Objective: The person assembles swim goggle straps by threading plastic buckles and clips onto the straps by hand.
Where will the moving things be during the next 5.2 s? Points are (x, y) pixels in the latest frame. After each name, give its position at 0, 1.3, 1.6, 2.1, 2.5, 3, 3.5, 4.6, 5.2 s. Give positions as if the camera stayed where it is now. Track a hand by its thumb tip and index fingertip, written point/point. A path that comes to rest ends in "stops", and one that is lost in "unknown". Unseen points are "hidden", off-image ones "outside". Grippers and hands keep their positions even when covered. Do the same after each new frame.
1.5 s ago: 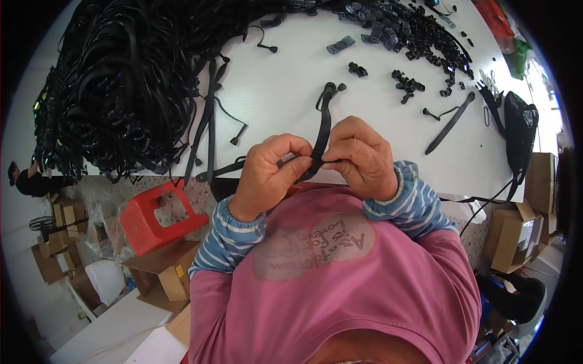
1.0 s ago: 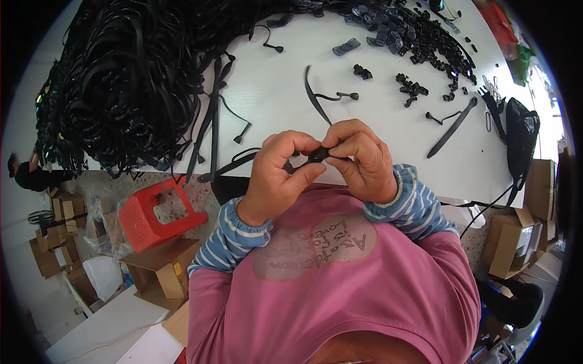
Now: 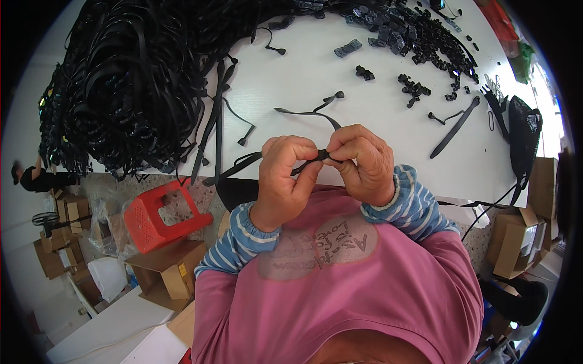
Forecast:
black goggle strap assembly with buckle: (322, 156) (268, 134) (268, 135) (252, 173) (333, 12) outside hidden hidden hidden
black rubber strap with earplug: (210, 123) (210, 123) (210, 123) (210, 123) (210, 123) (210, 123) (210, 123) (213, 107) (265, 110)
left hand: (317, 166)/(312, 156) (257, 131)/(279, 145) (261, 136)/(277, 138) (264, 195)/(246, 152) (236, 131)/(241, 112) outside (185, 171)/(172, 153) (181, 171)/(176, 160) (285, 147)/(290, 135)
right hand: (330, 157)/(340, 155) (301, 132)/(299, 121) (308, 131)/(306, 125) (281, 180)/(266, 160) outside outside (284, 157)/(266, 142) (278, 196)/(275, 190) (296, 155)/(300, 145)

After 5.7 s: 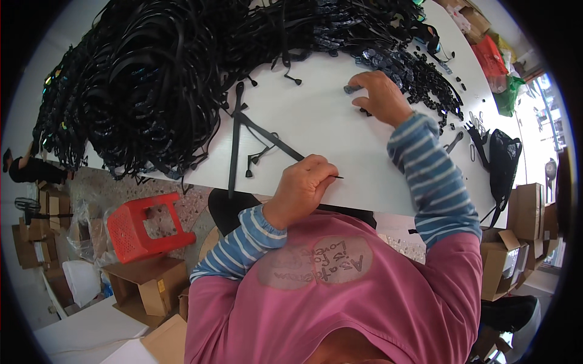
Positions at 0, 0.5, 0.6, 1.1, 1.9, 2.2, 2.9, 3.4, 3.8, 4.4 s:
black rubber strap with earplug: (287, 149) (286, 146) (286, 145) (275, 144) (276, 146) stops
translucent gray plastic buckle: (353, 87) (366, 116) (364, 138) (352, 141) (342, 152) (340, 156) (337, 153) (338, 153) (347, 145) (344, 153)
left hand: (331, 179)/(333, 174) (318, 177)/(320, 171) (317, 173)/(318, 167) (315, 151)/(318, 149) (306, 154)/(312, 155) (309, 156)/(314, 157) (304, 155)/(305, 156) (304, 158)/(306, 158) (302, 158)/(308, 157) (308, 158)/(312, 158)
right hand: (358, 100)/(356, 88) (345, 124)/(341, 108) (346, 147)/(345, 136) (349, 136)/(335, 130) (333, 150)/(330, 140) (331, 152)/(328, 143) (320, 156)/(319, 146) (318, 156)/(316, 147) (327, 147)/(325, 140) (330, 152)/(329, 145)

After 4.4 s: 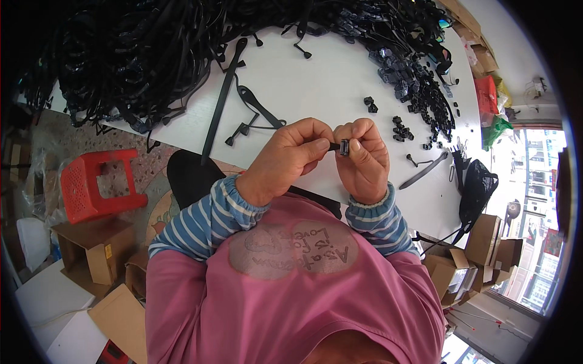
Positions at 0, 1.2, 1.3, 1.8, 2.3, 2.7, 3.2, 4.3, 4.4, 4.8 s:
black rubber strap with earplug: (278, 125) (281, 125) (280, 125) (275, 124) (273, 124) (279, 125) (285, 129) (340, 130) (339, 131) (339, 136)
translucent gray plastic buckle: (344, 147) (347, 149) (346, 150) (337, 146) (331, 148) (341, 145) (340, 148) (338, 155) stops
left hand: (326, 144)/(331, 146) (332, 148)/(336, 149) (332, 148)/(336, 149) (330, 142)/(334, 144) (324, 136)/(328, 141) (332, 142)/(338, 139) (336, 153)/(326, 153) (318, 162)/(314, 166) stops
right hand: (355, 144)/(354, 136) (357, 147)/(358, 138) (356, 148)/(357, 139) (346, 146)/(349, 139) (339, 146)/(342, 139) (353, 143)/(354, 136) (342, 146)/(348, 144) (341, 157)/(348, 151) stops

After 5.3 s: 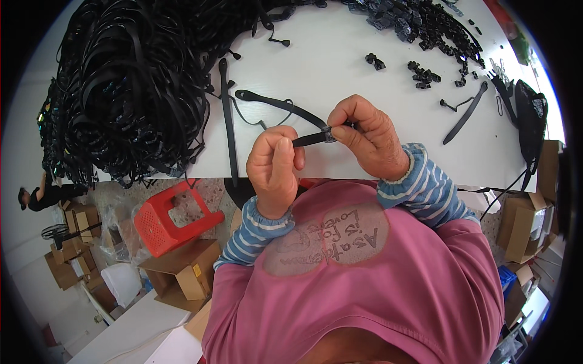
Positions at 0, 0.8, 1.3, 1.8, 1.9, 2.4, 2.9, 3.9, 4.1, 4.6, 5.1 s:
black rubber strap with earplug: (314, 119) (303, 101) (347, 108) (342, 96) (341, 96) (316, 105) (276, 125) (290, 116) (295, 116) (297, 124) (303, 124)
translucent gray plastic buckle: (329, 134) (323, 112) (337, 148) (332, 155) (331, 155) (299, 173) hidden hidden hidden hidden hidden
small black plastic clip: hidden hidden (476, 87) (476, 87) (479, 90) (342, 110) (294, 131) (299, 136) (293, 140) (298, 148) (303, 149)
left hand: (281, 142)/(291, 148) (289, 111)/(303, 112) (326, 133)/(331, 125) (320, 133)/(329, 130) (319, 132)/(327, 130) (298, 139)/(305, 148) (278, 146)/(280, 156) (292, 146)/(285, 138) (302, 147)/(290, 134) (306, 151)/(293, 140) (313, 152)/(297, 142)
right hand: (335, 133)/(337, 127) (332, 127)/(332, 111) (360, 148)/(363, 143) (480, 94)/(483, 90) (474, 92)/(477, 90) (351, 123)/(338, 99) (305, 136)/(290, 116) (306, 138)/(297, 125) (305, 141)/(299, 129) (305, 134)/(301, 137) (309, 135)/(305, 138)

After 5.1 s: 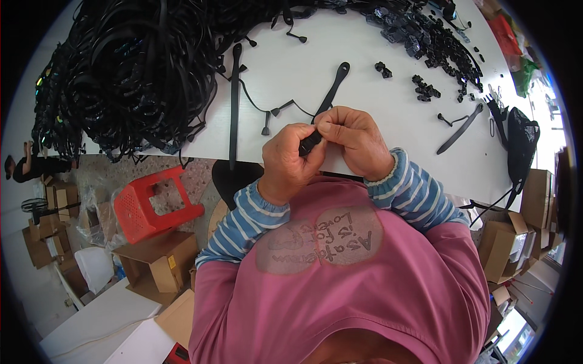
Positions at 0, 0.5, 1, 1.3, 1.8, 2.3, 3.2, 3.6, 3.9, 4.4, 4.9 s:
black rubber strap with earplug: (318, 115) (318, 117) (318, 132) (326, 126) (332, 127) (334, 128) (334, 116) (340, 112) (338, 113) (333, 122) (336, 130)
small black plastic clip: (314, 137) (311, 141) (317, 158) (327, 150) (330, 151) (331, 152) (329, 144) (328, 144) (326, 142) (326, 142) (316, 143)
left hand: (323, 142)/(311, 129) (317, 150)/(304, 131) (306, 146)/(310, 147) (313, 148)/(317, 140) (316, 147)/(320, 141) (319, 150)/(324, 143) (323, 149)/(321, 141) (323, 151)/(320, 146) (321, 148)/(318, 145) (319, 143)/(323, 142) (316, 153)/(307, 141)
right hand: (322, 125)/(316, 129) (321, 145)/(319, 137) (338, 157)/(327, 156) (343, 150)/(338, 147) (345, 149)/(343, 144) (344, 152)/(344, 146) (334, 152)/(346, 146) (331, 154)/(344, 144) (333, 151)/(342, 142) (338, 142)/(337, 138) (322, 147)/(326, 135)

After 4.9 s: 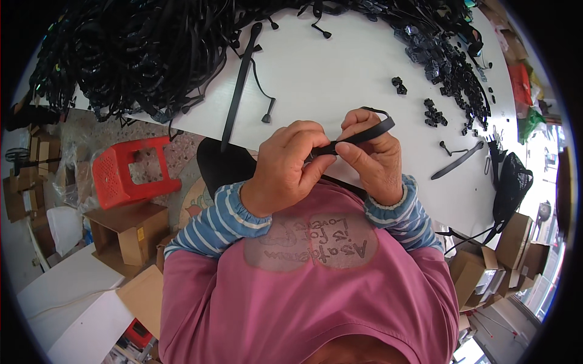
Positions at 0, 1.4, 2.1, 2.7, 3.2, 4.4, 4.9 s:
black rubber strap with earplug: (355, 138) (395, 149) (365, 107) (346, 155) (295, 116) (251, 105) (262, 110)
translucent gray plastic buckle: hidden (402, 165) (369, 120) (378, 155) (359, 116) (320, 106) (334, 116)
black rubber strap with earplug: hidden (462, 174) (462, 174) (441, 175) (417, 130) (395, 148) (394, 148)
left hand: (328, 157)/(322, 143) (391, 189)/(393, 156) (370, 126)/(366, 117) (378, 158)/(376, 148) (353, 113)/(354, 114) (302, 99)/(318, 100) (318, 109)/(328, 112)
right hand: (337, 153)/(343, 141) (395, 179)/(415, 167) (471, 206)/(477, 197) (456, 193)/(463, 184) (487, 106)/(481, 88) (337, 126)/(337, 108) (335, 132)/(337, 115)

